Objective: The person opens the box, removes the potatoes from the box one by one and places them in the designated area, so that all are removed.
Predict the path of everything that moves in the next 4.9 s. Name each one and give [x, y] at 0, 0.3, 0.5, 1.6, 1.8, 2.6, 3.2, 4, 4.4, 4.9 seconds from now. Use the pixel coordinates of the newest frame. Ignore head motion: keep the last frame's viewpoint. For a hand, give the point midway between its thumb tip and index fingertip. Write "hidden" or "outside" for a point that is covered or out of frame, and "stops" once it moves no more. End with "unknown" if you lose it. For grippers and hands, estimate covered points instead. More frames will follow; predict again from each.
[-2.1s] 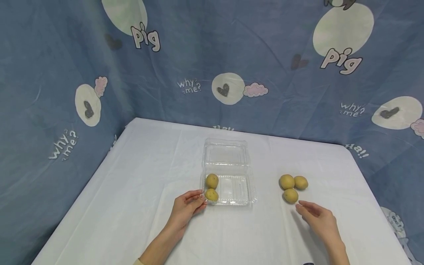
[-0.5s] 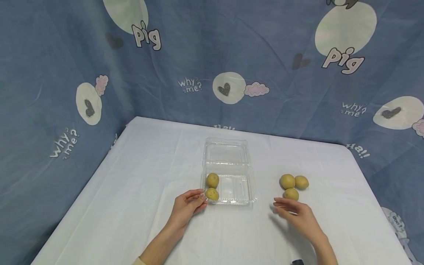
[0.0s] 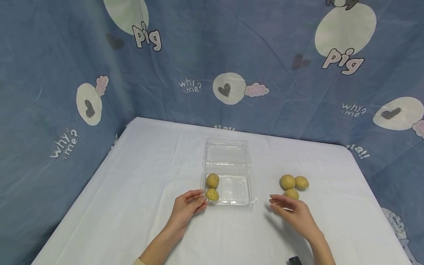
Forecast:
right hand: [264, 200] [261, 197] [260, 196] [250, 194] [247, 192] [227, 190] [218, 191] [214, 191] [210, 192] [207, 192]

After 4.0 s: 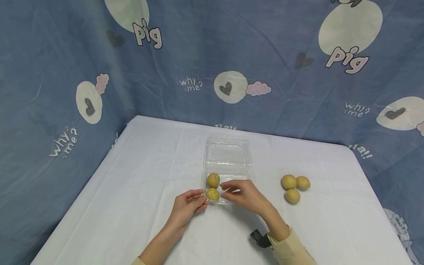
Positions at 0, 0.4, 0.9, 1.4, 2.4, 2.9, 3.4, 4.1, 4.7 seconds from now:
small yellow potato: [213, 194] [213, 194] [213, 194] [213, 193] [214, 191] [214, 191] [219, 190] [222, 190] [224, 191]
right hand: [215, 191] [210, 192] [207, 192] [206, 191] [205, 189] [206, 189] [211, 187] [214, 187] [218, 188]

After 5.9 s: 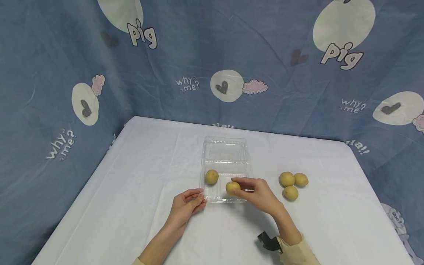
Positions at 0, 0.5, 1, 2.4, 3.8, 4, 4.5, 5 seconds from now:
small yellow potato: [233, 188] [236, 190] [239, 191] [250, 193] [257, 195] [259, 196] [260, 197] [266, 202]
right hand: [226, 186] [229, 187] [233, 189] [243, 191] [251, 193] [252, 193] [254, 195] [259, 199]

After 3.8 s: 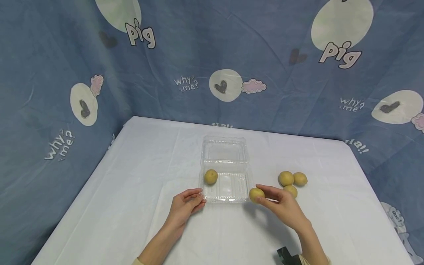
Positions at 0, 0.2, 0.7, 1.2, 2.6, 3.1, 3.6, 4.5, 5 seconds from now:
small yellow potato: [256, 194] [258, 195] [259, 197] [265, 201] [278, 206] [284, 206] [290, 205] [304, 202] [306, 201]
right hand: [250, 192] [251, 193] [253, 194] [258, 198] [272, 202] [277, 202] [285, 201] [299, 197] [301, 196]

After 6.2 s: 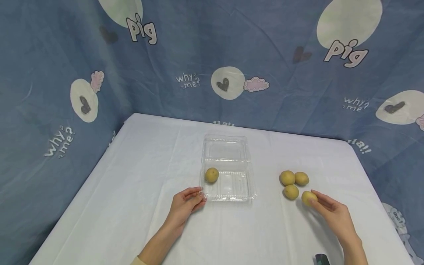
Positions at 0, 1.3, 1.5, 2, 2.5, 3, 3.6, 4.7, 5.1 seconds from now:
small yellow potato: [309, 199] [307, 196] [306, 195] [306, 193] [305, 192] stops

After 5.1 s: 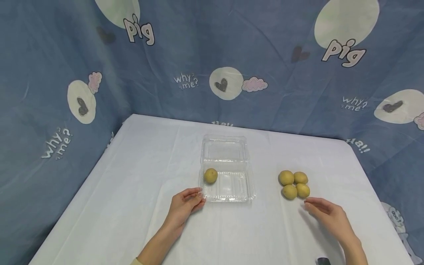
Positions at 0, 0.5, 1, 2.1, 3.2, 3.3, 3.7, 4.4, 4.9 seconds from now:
right hand: [298, 200] [292, 202] [290, 200] [284, 199] [273, 196] [273, 196] [270, 194] [258, 190] [253, 187]

